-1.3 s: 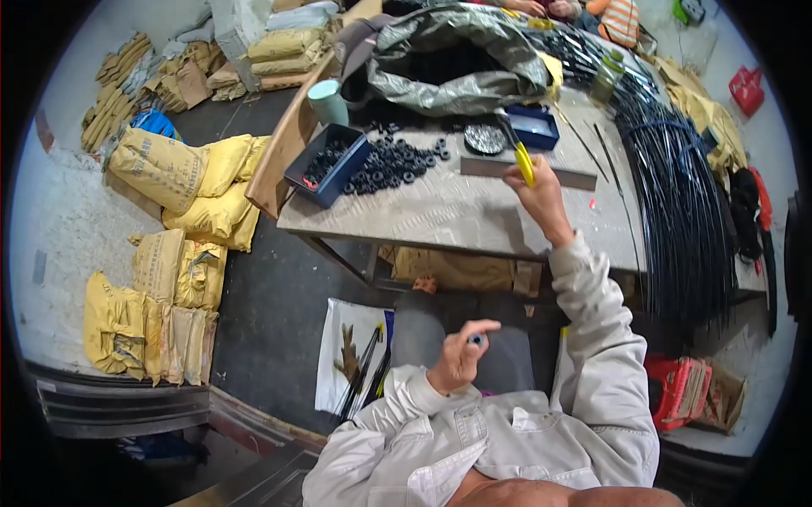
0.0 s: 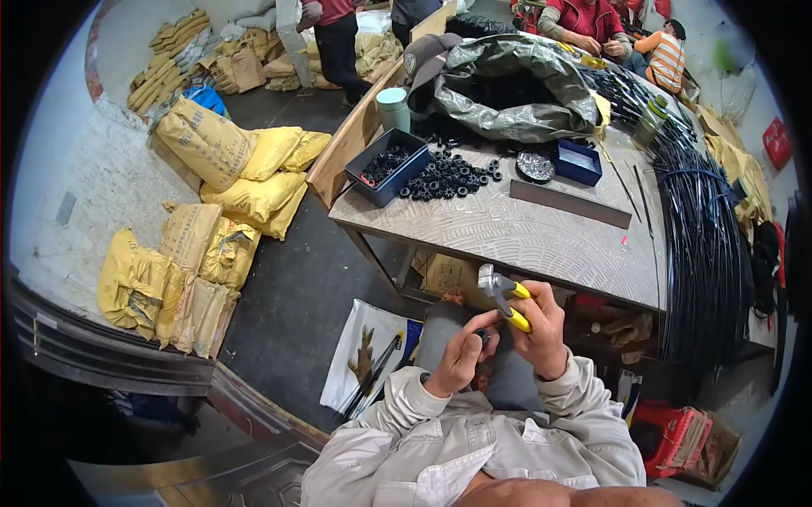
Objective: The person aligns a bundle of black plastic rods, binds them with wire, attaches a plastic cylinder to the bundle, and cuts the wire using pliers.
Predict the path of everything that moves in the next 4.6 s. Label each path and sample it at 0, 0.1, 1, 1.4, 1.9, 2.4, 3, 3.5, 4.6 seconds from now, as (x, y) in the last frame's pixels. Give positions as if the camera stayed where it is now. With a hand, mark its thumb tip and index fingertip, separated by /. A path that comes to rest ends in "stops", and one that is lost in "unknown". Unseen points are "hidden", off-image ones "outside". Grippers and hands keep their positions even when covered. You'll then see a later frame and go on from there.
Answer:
yellow-handled cutting pliers: (502, 297) (520, 294) (552, 327) (543, 328) (557, 334) (525, 347) (519, 344) (514, 347) (535, 370)
black rod bundle with plastic cylinder: (481, 338) (483, 342) (509, 356) (503, 356) (499, 358) (460, 347) (480, 345) (476, 346) (489, 363)
left hand: (475, 340)/(497, 311) (477, 345)/(502, 321) (508, 363)/(520, 353) (500, 364)/(514, 353) (497, 365)/(512, 353) (446, 351)/(480, 339) (472, 351)/(496, 340) (470, 349)/(496, 331) (484, 370)/(512, 361)
right hand: (507, 314)/(509, 306) (508, 324)/(513, 315) (521, 361)/(525, 352) (514, 360)/(519, 353) (508, 357)/(514, 353) (554, 354)/(550, 344) (562, 344)/(555, 325) (553, 355)/(544, 340) (582, 381)/(561, 367)

